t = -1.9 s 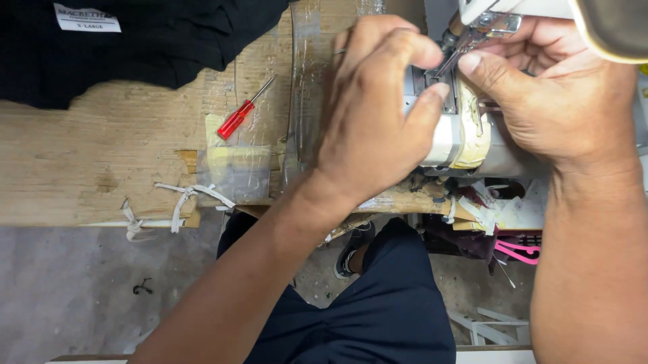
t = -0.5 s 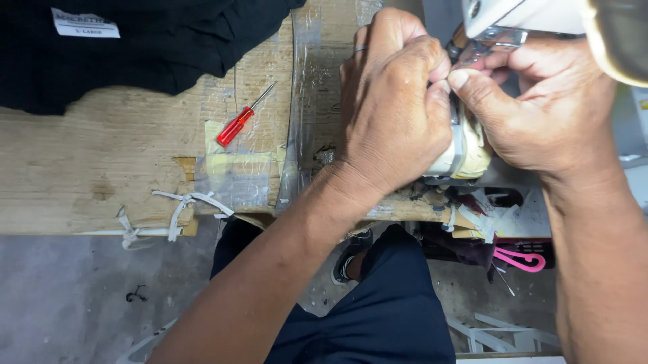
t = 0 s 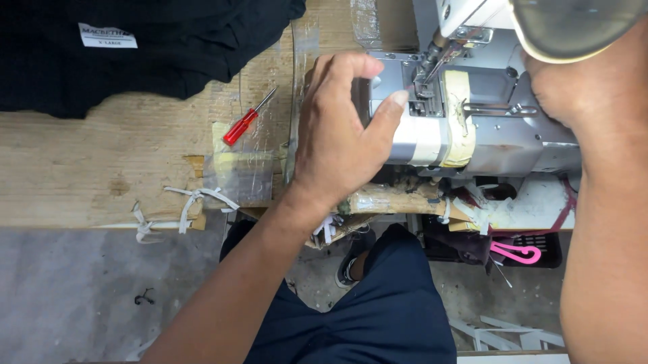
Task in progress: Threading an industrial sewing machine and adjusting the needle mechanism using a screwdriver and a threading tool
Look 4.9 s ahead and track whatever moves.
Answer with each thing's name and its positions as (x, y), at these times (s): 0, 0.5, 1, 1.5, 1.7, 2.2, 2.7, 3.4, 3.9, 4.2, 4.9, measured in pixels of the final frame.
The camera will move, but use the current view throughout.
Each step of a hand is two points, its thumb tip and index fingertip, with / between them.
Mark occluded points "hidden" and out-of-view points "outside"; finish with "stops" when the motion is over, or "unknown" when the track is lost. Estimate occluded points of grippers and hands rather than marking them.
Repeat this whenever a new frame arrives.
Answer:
long metal tweezers: hidden hidden (588, 122) (535, 119) (545, 124) (537, 118) (498, 92) (476, 94) (461, 96) (451, 97) (451, 81)
left hand: (398, 99)/(377, 72) (394, 81)/(385, 60) (385, 102)/(378, 59) (504, 230)/(483, 198) (504, 240)/(492, 220) (452, 187)/(456, 197) (456, 147)/(450, 137) (445, 151)/(448, 143) (445, 150)/(441, 130) (452, 124)/(424, 86) (427, 106)/(424, 114)

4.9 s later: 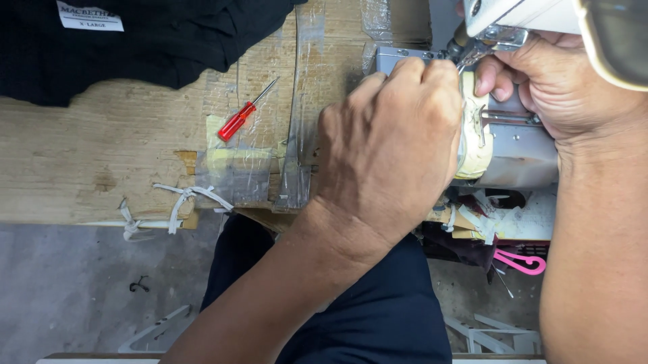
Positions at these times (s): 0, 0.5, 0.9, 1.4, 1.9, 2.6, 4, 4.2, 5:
long metal tweezers: (466, 61) (464, 62) (463, 63) (447, 70) (437, 65) (426, 82) (451, 92) (452, 88) (443, 107)
left hand: (437, 90)/(433, 100) (443, 97)/(451, 101) (436, 98)/(446, 109) (432, 100)/(440, 93) (427, 94)/(428, 95) (432, 92)/(441, 63) (416, 116)/(419, 85) (407, 111)/(414, 86) (421, 113)/(425, 82)
right hand: (488, 33)/(481, 69) (478, 38)/(472, 61) (477, 39)/(481, 77) (485, 28)/(484, 69) (553, 45)/(547, 85) (573, 85)/(559, 106) (519, 74)/(500, 85) (516, 52)/outside (464, 15)/outside

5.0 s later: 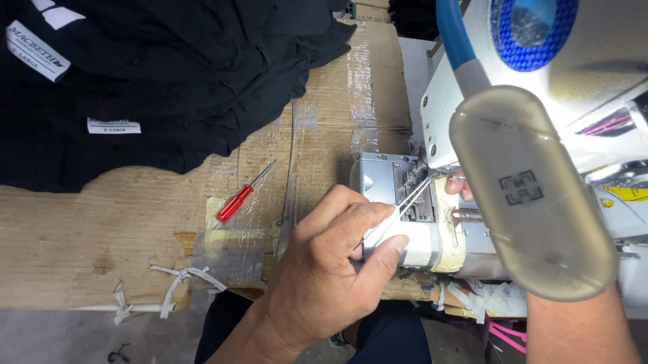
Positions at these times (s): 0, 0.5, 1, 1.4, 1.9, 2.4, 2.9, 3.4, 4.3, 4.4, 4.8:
left hand: (390, 236)/(391, 212) (394, 230)/(401, 205) (395, 232)/(373, 196) (296, 197)/(291, 174) (286, 197)/(285, 182) (285, 197)/(283, 184) (352, 207)/(332, 180) (400, 204)/(399, 194) (401, 206)/(393, 197) (398, 205)/(389, 200) (396, 208)/(391, 199)
right hand: (429, 115)/(448, 93) (435, 137)/(448, 125) (470, 126)/(480, 119) (514, 168)/(535, 181) (517, 165)/(561, 182) (423, 177)/(429, 178) (422, 175)/(430, 175) (421, 181)/(429, 178) (418, 181)/(425, 183) (416, 182)/(425, 186) (413, 179)/(424, 179)

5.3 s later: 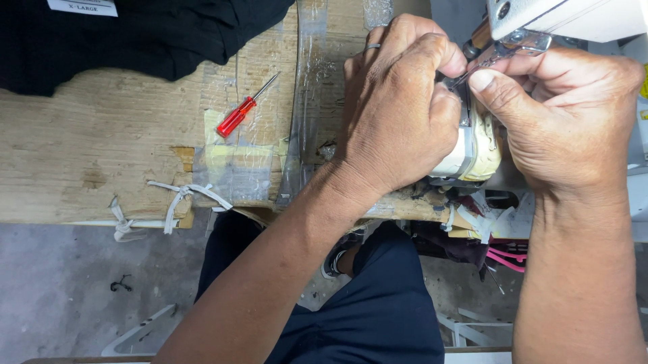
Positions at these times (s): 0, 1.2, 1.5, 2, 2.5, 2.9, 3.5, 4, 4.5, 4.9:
left hand: (440, 99)/(450, 74) (453, 89)/(447, 81) (454, 90)/(445, 82) (451, 91)/(448, 80) (453, 90)/(451, 79) (437, 95)/(454, 76) (434, 86)/(456, 67) (438, 83)/(463, 60) (435, 89)/(459, 65) (438, 89)/(458, 67)
right hand: (472, 69)/(487, 69) (470, 68)/(478, 66) (469, 70)/(476, 68) (473, 68)/(481, 66) (476, 68)/(483, 66) (491, 64)/(500, 61) (492, 63)/(499, 59) (490, 68)/(493, 65) stops

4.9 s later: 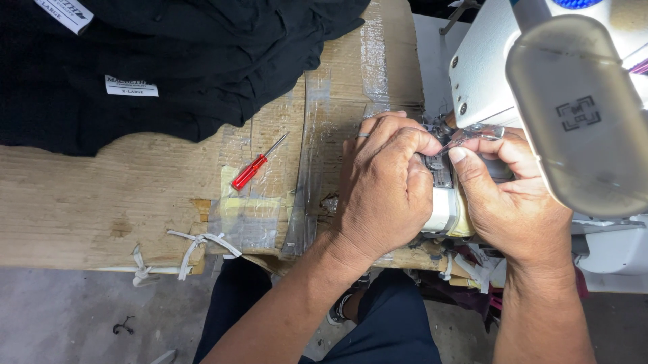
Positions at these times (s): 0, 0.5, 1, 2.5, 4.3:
left hand: (416, 169)/(431, 152) (414, 170)/(430, 152) (414, 169)/(431, 152) (430, 164)/(431, 152) (475, 222)/(473, 221)
right hand: (461, 148)/(465, 146) (456, 150)/(461, 148) (456, 144)/(462, 146) (452, 145)/(461, 144) outside

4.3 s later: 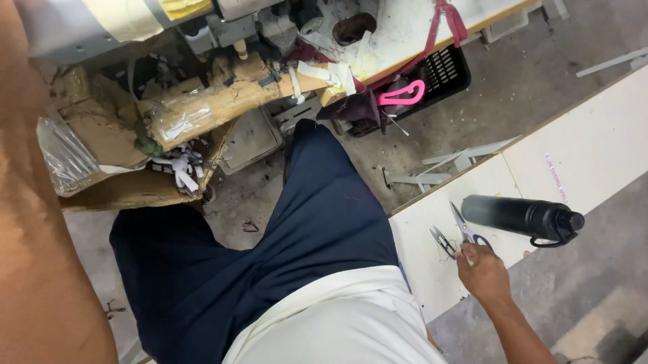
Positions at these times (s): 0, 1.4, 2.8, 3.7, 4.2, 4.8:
small thread snips: (443, 243) (377, 131) outside outside (255, 182) (301, 281)
left hand: (223, 3)/(226, 3) outside outside outside outside outside
right hand: (461, 255)/(463, 249) (378, 133)/(383, 120) outside outside (224, 121)/(232, 129) (306, 298)/(294, 285)

